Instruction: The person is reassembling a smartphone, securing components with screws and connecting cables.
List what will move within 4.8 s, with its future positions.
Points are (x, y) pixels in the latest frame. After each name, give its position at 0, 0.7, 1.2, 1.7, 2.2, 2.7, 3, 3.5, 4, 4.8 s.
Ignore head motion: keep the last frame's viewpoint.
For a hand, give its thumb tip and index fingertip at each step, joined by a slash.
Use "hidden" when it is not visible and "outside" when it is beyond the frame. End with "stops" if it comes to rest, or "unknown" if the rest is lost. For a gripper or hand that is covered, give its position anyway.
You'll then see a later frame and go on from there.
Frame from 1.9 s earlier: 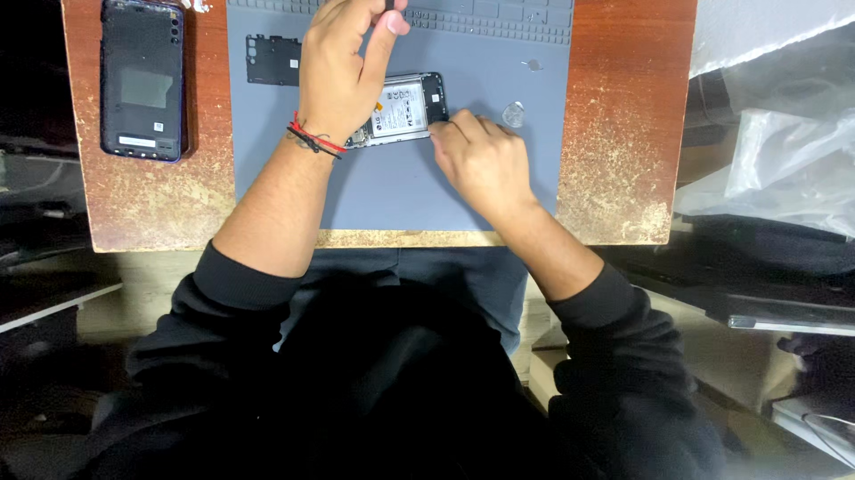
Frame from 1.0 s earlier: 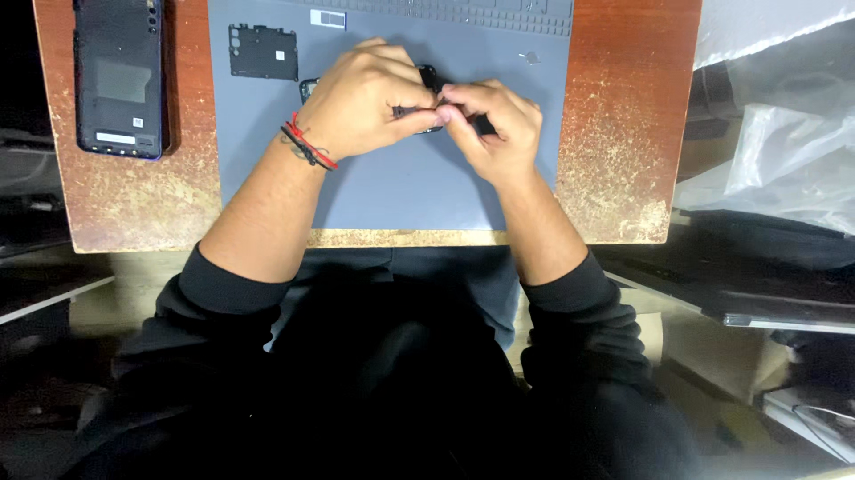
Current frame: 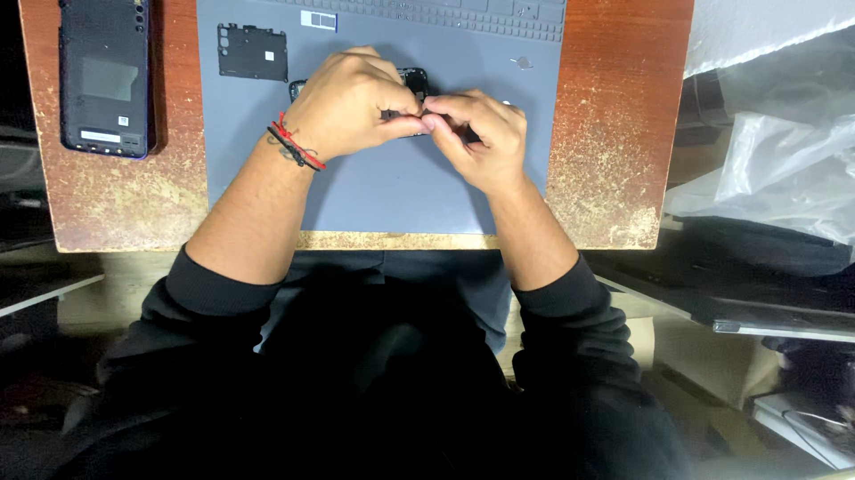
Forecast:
left hand: (432, 120)/(398, 122) (429, 130)/(408, 119) (423, 131)/(416, 117) (426, 132)/(420, 121) (423, 130)/(425, 121) (421, 127)/(414, 121) (425, 133)/(419, 115) (426, 137)/(422, 121) (426, 134)/(422, 127) (424, 128)/(413, 120)
right hand: (426, 113)/(430, 105) (422, 123)/(423, 113) (420, 122)/(422, 120) (424, 120)/(425, 117) (426, 117)/(426, 115) (418, 120)/(427, 118) (415, 126)/(427, 121) (420, 122)/(427, 123) (424, 117)/(430, 122) (419, 123)/(427, 119)

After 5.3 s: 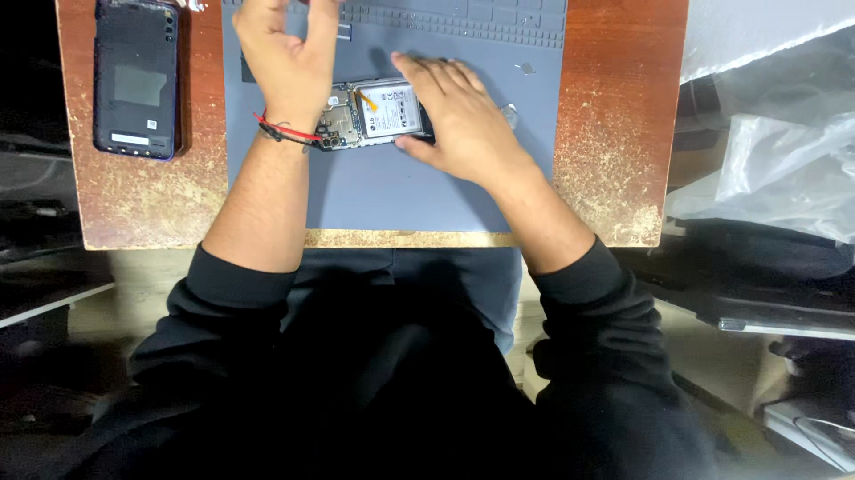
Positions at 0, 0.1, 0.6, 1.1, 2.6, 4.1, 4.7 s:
opened smartphone with exposed battery: (378, 112) (377, 112) (404, 138) (390, 133) stops
black motherboard cover plate: (254, 64) (254, 64) (254, 64) (254, 64) (268, 60) (398, 88) (395, 92)
small black screwdriver: hidden hidden hidden outside (417, 2) stops
left hand: outside outside/(315, 3) outside (345, 6)/(355, 7) (276, 85)/(253, 27) (397, 83)/(394, 65) (393, 98)/(390, 70)
right hand: (399, 145)/(398, 56) (399, 147)/(396, 56) (402, 197)/(440, 158) (459, 138)/(470, 120) outside (422, 89)/(422, 73) (422, 92)/(417, 73)

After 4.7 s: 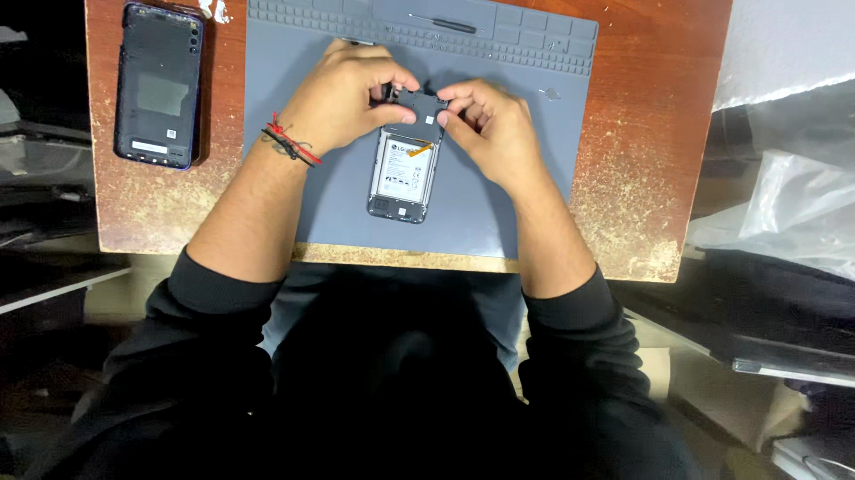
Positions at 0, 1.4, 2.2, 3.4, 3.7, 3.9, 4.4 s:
black motherboard cover plate: (415, 116) (446, 135) (443, 153) stops
left hand: (413, 120)/(413, 92) (386, 194)/(414, 117) (397, 180)/(423, 135) (363, 15)/(387, 7) (353, 13)/(384, 17) (358, 16)/(387, 25) (354, 14)/(386, 27)
right hand: (442, 117)/(440, 98) (460, 123)/(465, 109) (563, 51)/(557, 53) (467, 62)/(463, 60) (457, 50)/(458, 58) (465, 37)/(464, 43) (457, 59)/(475, 48)

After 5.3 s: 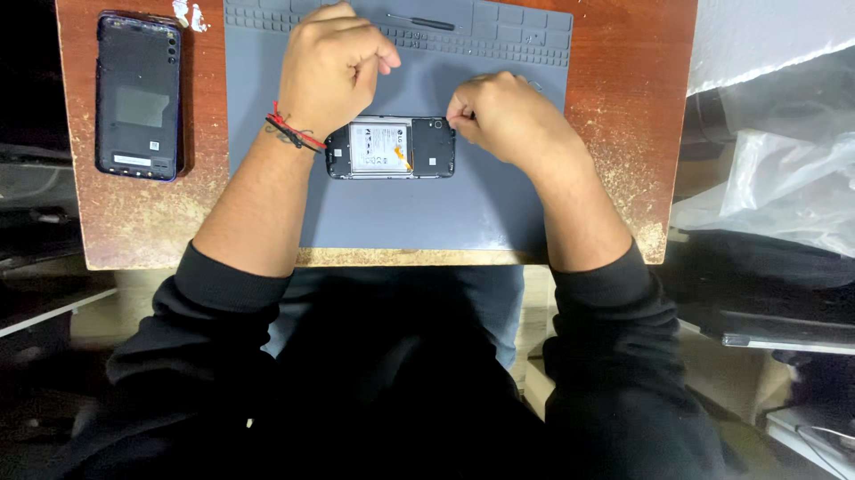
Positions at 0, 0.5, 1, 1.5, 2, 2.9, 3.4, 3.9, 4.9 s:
small black screwdriver: (423, 21) (423, 21) (423, 21) (423, 21) (423, 21) (445, 56) (459, 78) (468, 104) (461, 103)
left hand: (355, 50)/(386, 68) (417, 165)/(421, 125) (417, 163)/(419, 126) (417, 163)/(417, 127) (418, 162)/(419, 127) (430, 137)/(421, 113) (444, 76)/(437, 70) (462, 116)/(452, 122) (458, 114)/(450, 112)
right hand: (466, 119)/(462, 126) (474, 120)/(462, 130) (468, 119)/(462, 128) (462, 120)/(459, 125) (461, 115)/(455, 123) (439, 22)/(454, 19) (466, 82)/(470, 75) (466, 107)/(482, 100) (462, 107)/(477, 100)

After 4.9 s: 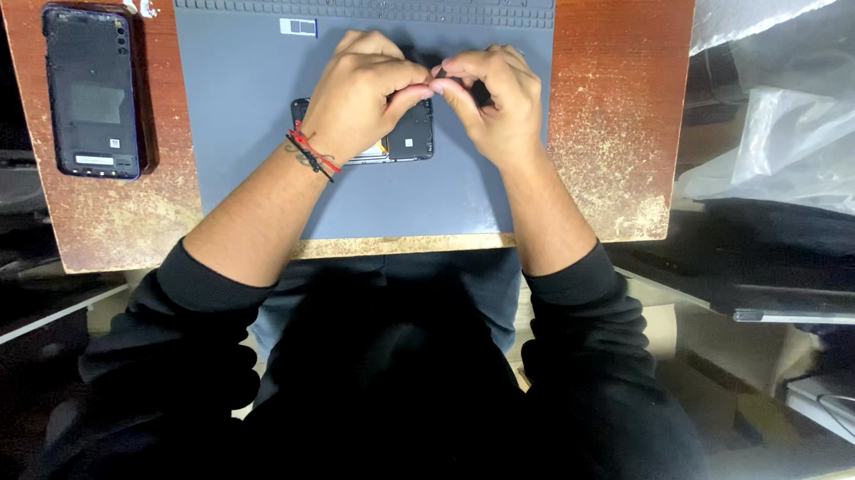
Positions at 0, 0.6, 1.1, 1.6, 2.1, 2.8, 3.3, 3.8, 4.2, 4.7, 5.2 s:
left hand: (434, 88)/(426, 86) (420, 112)/(421, 85) (413, 124)/(418, 89) stops

